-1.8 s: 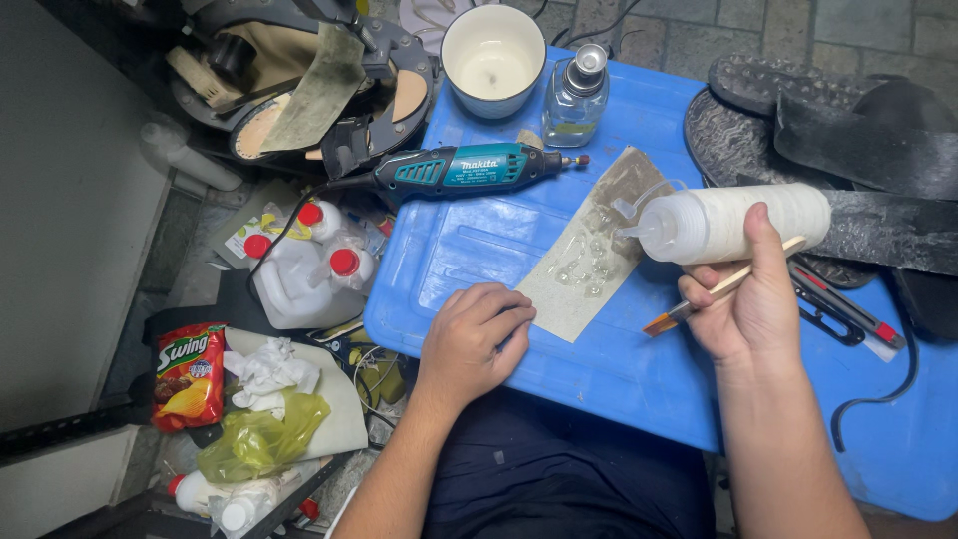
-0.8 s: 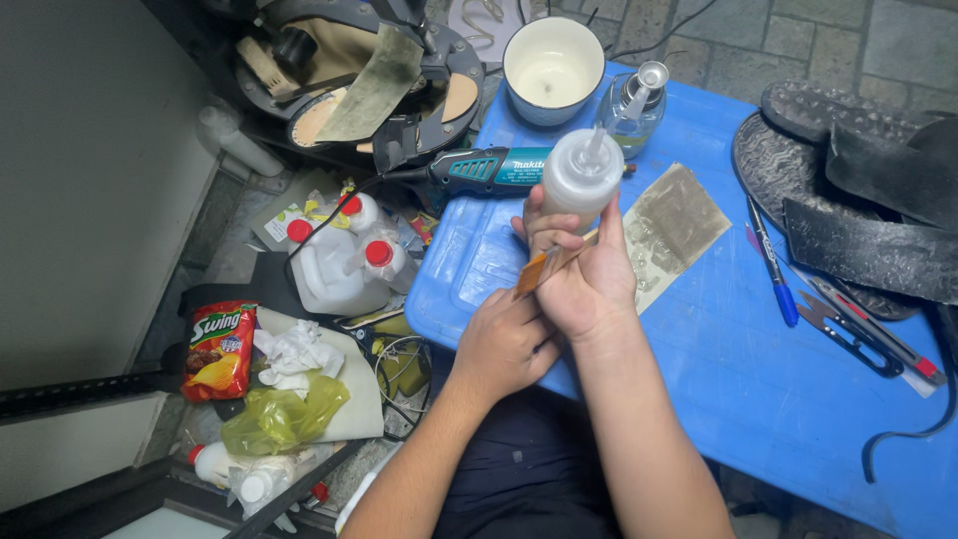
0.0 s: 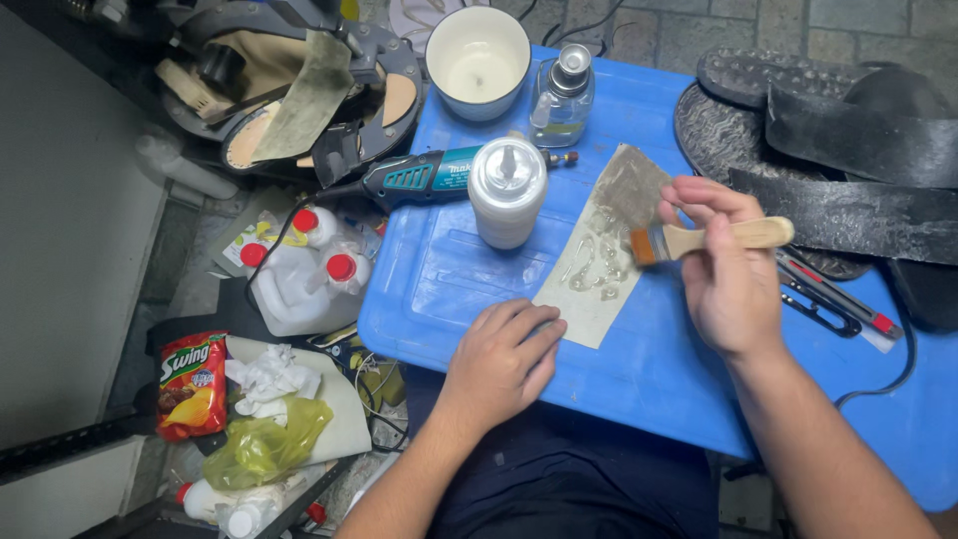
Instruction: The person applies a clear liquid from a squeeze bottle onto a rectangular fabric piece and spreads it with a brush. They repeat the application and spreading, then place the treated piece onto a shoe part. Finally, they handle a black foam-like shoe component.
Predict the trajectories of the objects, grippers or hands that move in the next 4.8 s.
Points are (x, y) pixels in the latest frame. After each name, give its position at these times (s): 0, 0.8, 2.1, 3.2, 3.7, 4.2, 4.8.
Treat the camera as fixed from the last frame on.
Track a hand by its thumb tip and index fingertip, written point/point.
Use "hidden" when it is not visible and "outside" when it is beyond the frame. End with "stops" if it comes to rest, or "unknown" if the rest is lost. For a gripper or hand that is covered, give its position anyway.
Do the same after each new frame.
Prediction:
wooden-handled brush with orange bristles: (707, 240) (650, 284) (629, 228) (657, 154) (624, 275) (648, 209) (670, 230)
left hand: (551, 352)/(561, 327) (584, 361)/(586, 331) (577, 351)/(579, 331) stops
right hand: (720, 220)/(694, 199) (633, 298)/(641, 276) (618, 244)/(621, 220) (636, 162)/(646, 152) (610, 280)/(613, 258) (620, 232)/(629, 217) (648, 248)/(656, 232)

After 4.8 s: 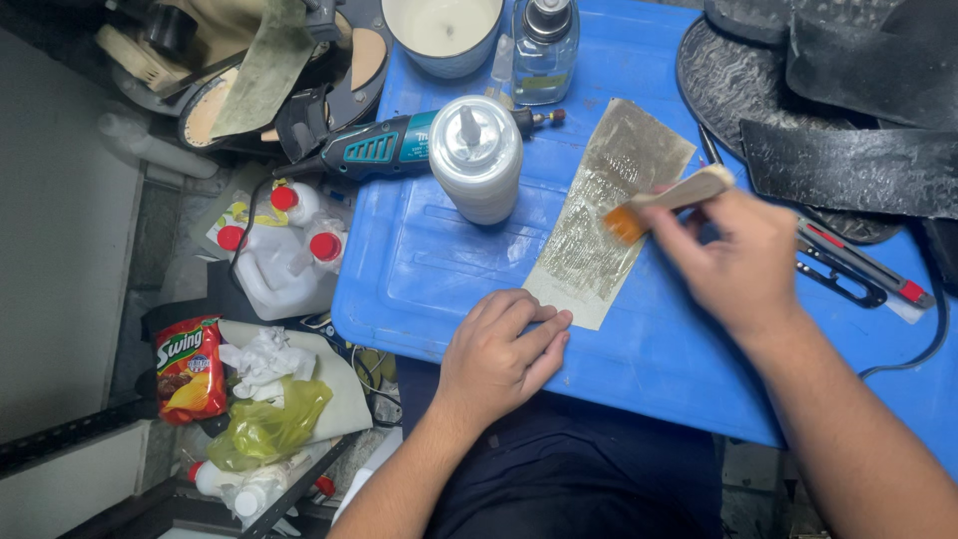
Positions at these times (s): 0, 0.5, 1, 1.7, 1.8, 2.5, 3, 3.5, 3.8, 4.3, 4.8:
wooden-handled brush with orange bristles: (668, 201) (658, 256) (726, 181) (643, 128) (686, 93) (692, 87) (666, 77) (628, 144) (688, 124) (601, 185) (649, 195)
right hand: (644, 222)/(652, 204) (656, 259)/(660, 234) (679, 198)/(692, 184) (621, 148)/(636, 137) (660, 105)/(670, 91) (663, 98)/(678, 94) (643, 107)/(655, 84) (624, 178)/(622, 157) (645, 146)/(654, 132) (603, 192)/(609, 173) (640, 211)/(644, 194)

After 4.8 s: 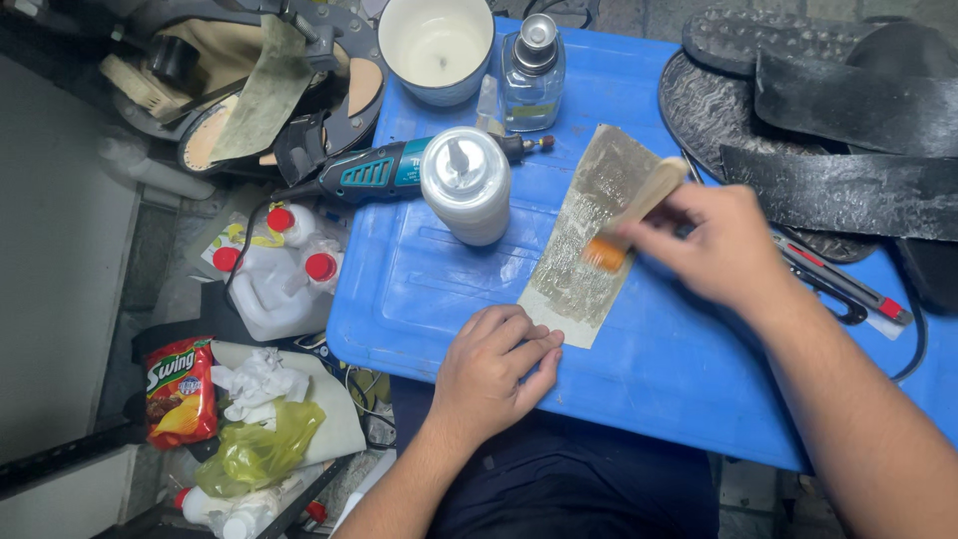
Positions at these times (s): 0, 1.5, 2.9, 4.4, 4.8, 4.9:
wooden-handled brush with orange bristles: (636, 213) (686, 136) (704, 105) (581, 260) (683, 223) (661, 252)
right hand: (627, 228)/(631, 212) (646, 153)/(654, 143) (677, 126)/(691, 116) (588, 261)/(591, 238) (639, 260)/(646, 242) (641, 265)/(645, 244)

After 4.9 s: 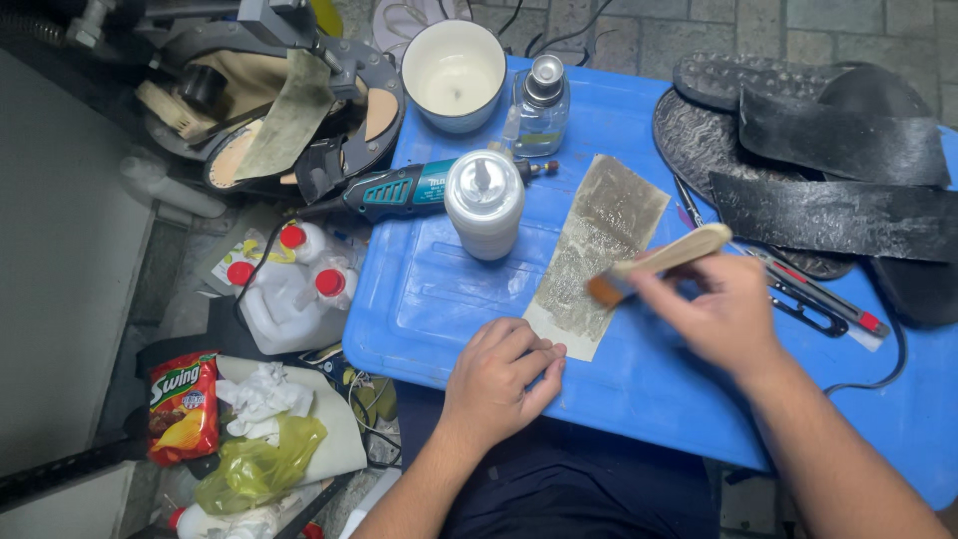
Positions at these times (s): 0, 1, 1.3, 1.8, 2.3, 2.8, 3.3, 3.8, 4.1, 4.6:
wooden-handled brush with orange bristles: (657, 262) (576, 242) (588, 222) (684, 119) (637, 134) (658, 168) (600, 259) (688, 208) (686, 220) (652, 241)
right hand: (639, 274)/(642, 254) (584, 238)/(591, 222) (593, 222)/(597, 207) (649, 140)/(658, 131) (624, 154)/(635, 140) (627, 193)/(635, 180) (592, 258)/(602, 241) (654, 219)/(664, 204) (652, 248)/(661, 234) (643, 242)/(652, 228)

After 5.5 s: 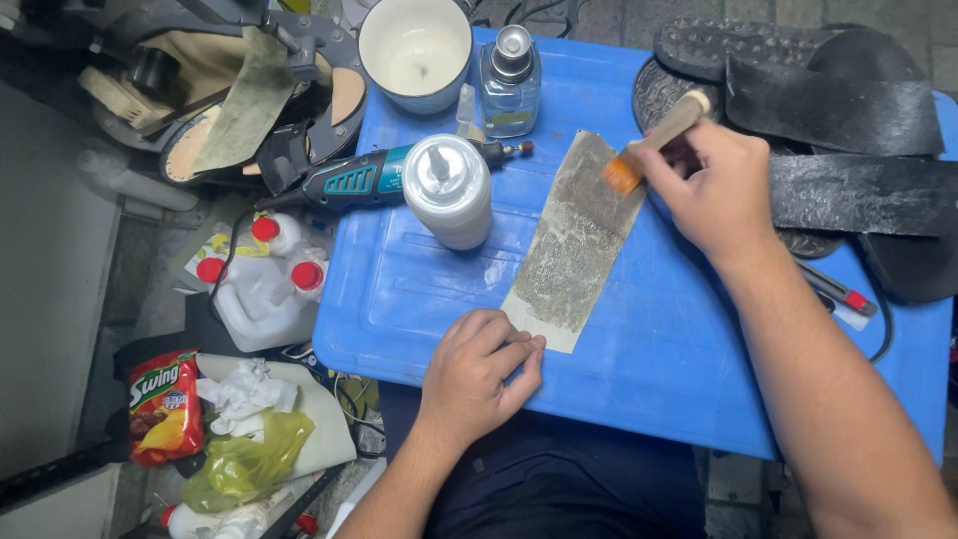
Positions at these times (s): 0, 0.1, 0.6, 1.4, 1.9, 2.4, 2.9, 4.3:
wooden-handled brush with orange bristles: (657, 138) (679, 128) (650, 139) (648, 118) (657, 92) (638, 206) (615, 224) (607, 258)
rectangular beige fabric strip: (576, 241) (576, 241) (576, 241) (576, 241) (576, 241) (560, 285) stops
left hand: (542, 353)/(530, 355) (541, 354)/(532, 354) (542, 356)/(533, 356) (541, 353)/(532, 353) (542, 355)/(529, 357) (518, 382)/(499, 393) stops
right hand: (640, 150)/(650, 141) (652, 138)/(665, 129) (635, 145)/(644, 131) (632, 127)/(647, 120) (639, 104)/(651, 96) (662, 227)/(624, 192) (644, 243)/(599, 206) (637, 264)/(587, 226)

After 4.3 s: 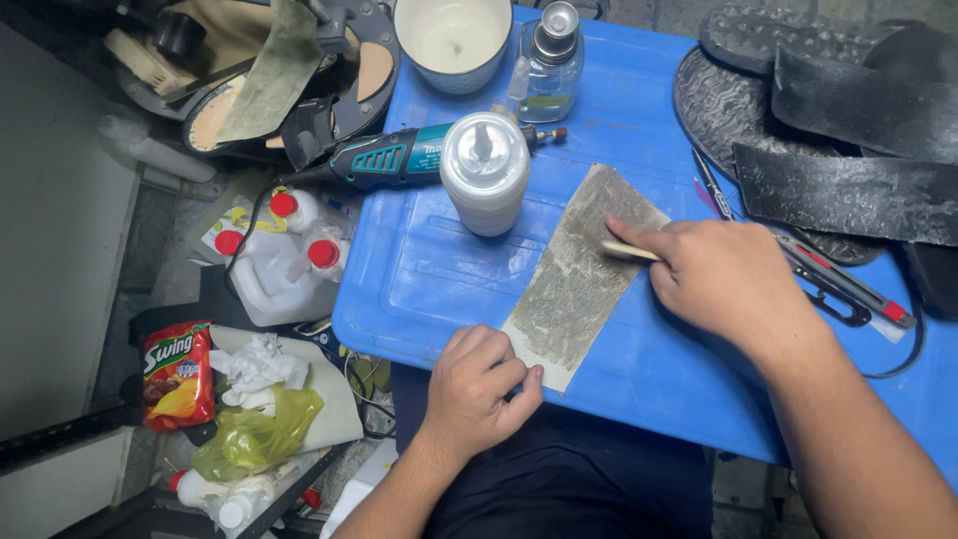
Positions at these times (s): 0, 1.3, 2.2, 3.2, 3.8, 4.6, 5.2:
wooden-handled brush with orange bristles: (633, 252) (625, 234) (607, 282) (633, 328) (587, 311) (612, 246) (631, 208)
right hand: (665, 258)/(615, 218) (646, 252)/(609, 206) (626, 290)/(583, 242) (645, 328)/(588, 275) (604, 304)/(557, 258) (622, 264)/(579, 216) (644, 223)/(608, 176)

